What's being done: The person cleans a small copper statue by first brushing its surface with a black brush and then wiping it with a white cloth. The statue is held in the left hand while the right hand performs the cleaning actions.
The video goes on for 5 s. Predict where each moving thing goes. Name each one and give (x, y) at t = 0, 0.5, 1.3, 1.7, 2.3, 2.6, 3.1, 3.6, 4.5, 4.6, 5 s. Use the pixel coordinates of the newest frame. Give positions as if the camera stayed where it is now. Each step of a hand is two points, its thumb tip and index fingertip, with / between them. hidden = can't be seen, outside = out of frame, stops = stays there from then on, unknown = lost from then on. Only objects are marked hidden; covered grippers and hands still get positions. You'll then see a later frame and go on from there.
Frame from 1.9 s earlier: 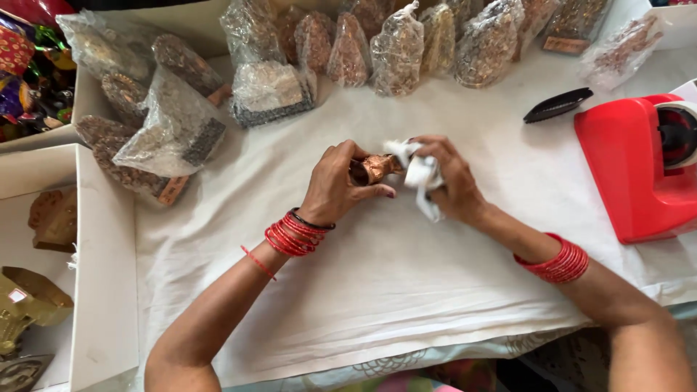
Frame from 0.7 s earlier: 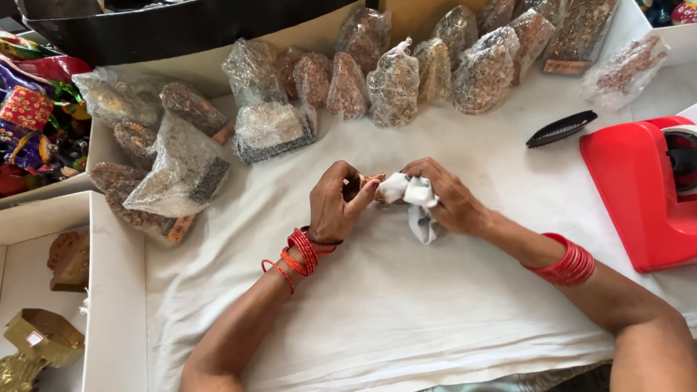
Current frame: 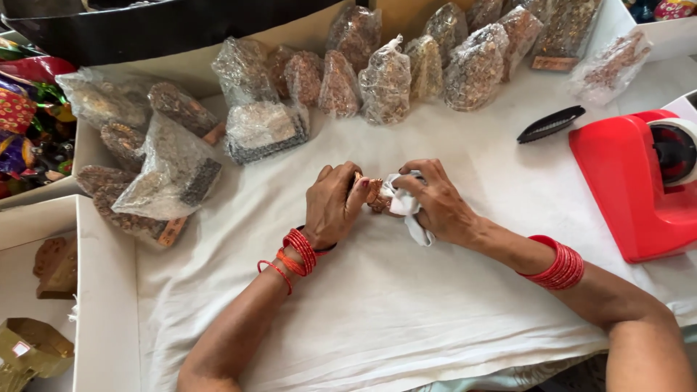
small copper statue: (376, 195) (373, 195) (375, 199) (376, 201) (364, 207) (372, 203) (364, 206) (367, 202) (372, 204) (362, 218) (362, 221)
white cloth: (406, 204) (393, 224) (392, 225) (394, 224) (394, 213) (386, 230) (387, 234) (384, 231) (378, 236) (383, 218) (385, 219)
left hand: (366, 178)/(359, 180) (361, 179)/(354, 169) (360, 181)/(355, 165) (355, 183)/(360, 167) (353, 178)/(358, 174) (354, 180)/(358, 176) (356, 186)/(365, 183) (358, 184)/(365, 188) (362, 190)/(367, 189) stops
right hand: (412, 208)/(398, 183) (393, 236)/(371, 231) (388, 240)/(368, 242) (393, 236)/(372, 238) (391, 236)/(377, 220) (382, 256)/(364, 253) (387, 250)/(368, 233) (382, 242)/(365, 234) (377, 247)/(358, 240) (378, 236)/(365, 211) (380, 236)/(366, 219)

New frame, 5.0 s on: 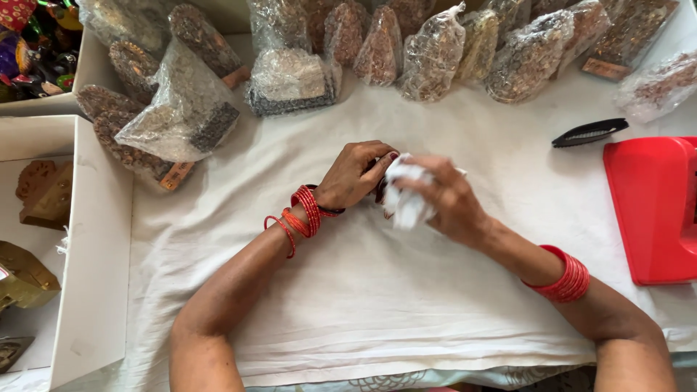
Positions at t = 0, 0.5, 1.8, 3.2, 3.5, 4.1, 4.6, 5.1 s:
small copper statue: (384, 189) (396, 185) (399, 173) (405, 180) (408, 184) (419, 172) (428, 172) (431, 170)
white cloth: (408, 192) (421, 180) (411, 200) (422, 199) (427, 185) (416, 211) (416, 212) (420, 215)
left hand: (394, 159)/(398, 158) (392, 156)/(400, 156) (394, 201)/(412, 138) (404, 197)/(414, 155) (403, 212)/(410, 154) (398, 207)/(406, 154) (397, 203)/(405, 154) (402, 199)/(404, 153)
right hand: (397, 208)/(390, 189) (410, 195)/(409, 171) (404, 209)/(398, 196) (415, 209)/(411, 184) (420, 196)/(420, 168) (409, 214)/(400, 196) (408, 216)/(402, 196) (411, 222)/(405, 204)

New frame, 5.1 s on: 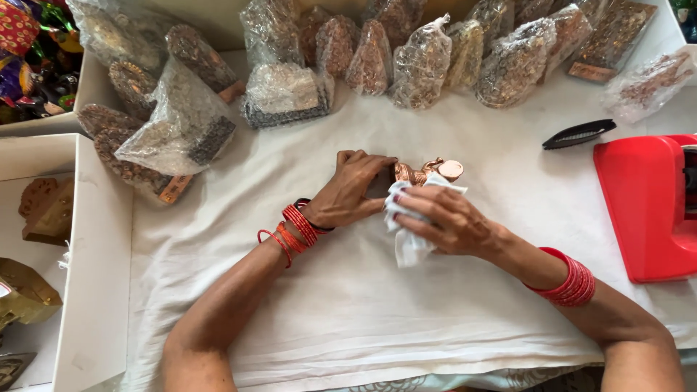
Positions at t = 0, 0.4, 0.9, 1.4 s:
small copper statue: (421, 175) (402, 174) (402, 180) (397, 179)
white cloth: (413, 220) (425, 201) (427, 198) (419, 196)
right hand: (405, 227)/(397, 209) (412, 206)/(417, 180) (411, 212)/(418, 181) (409, 205)/(410, 181)

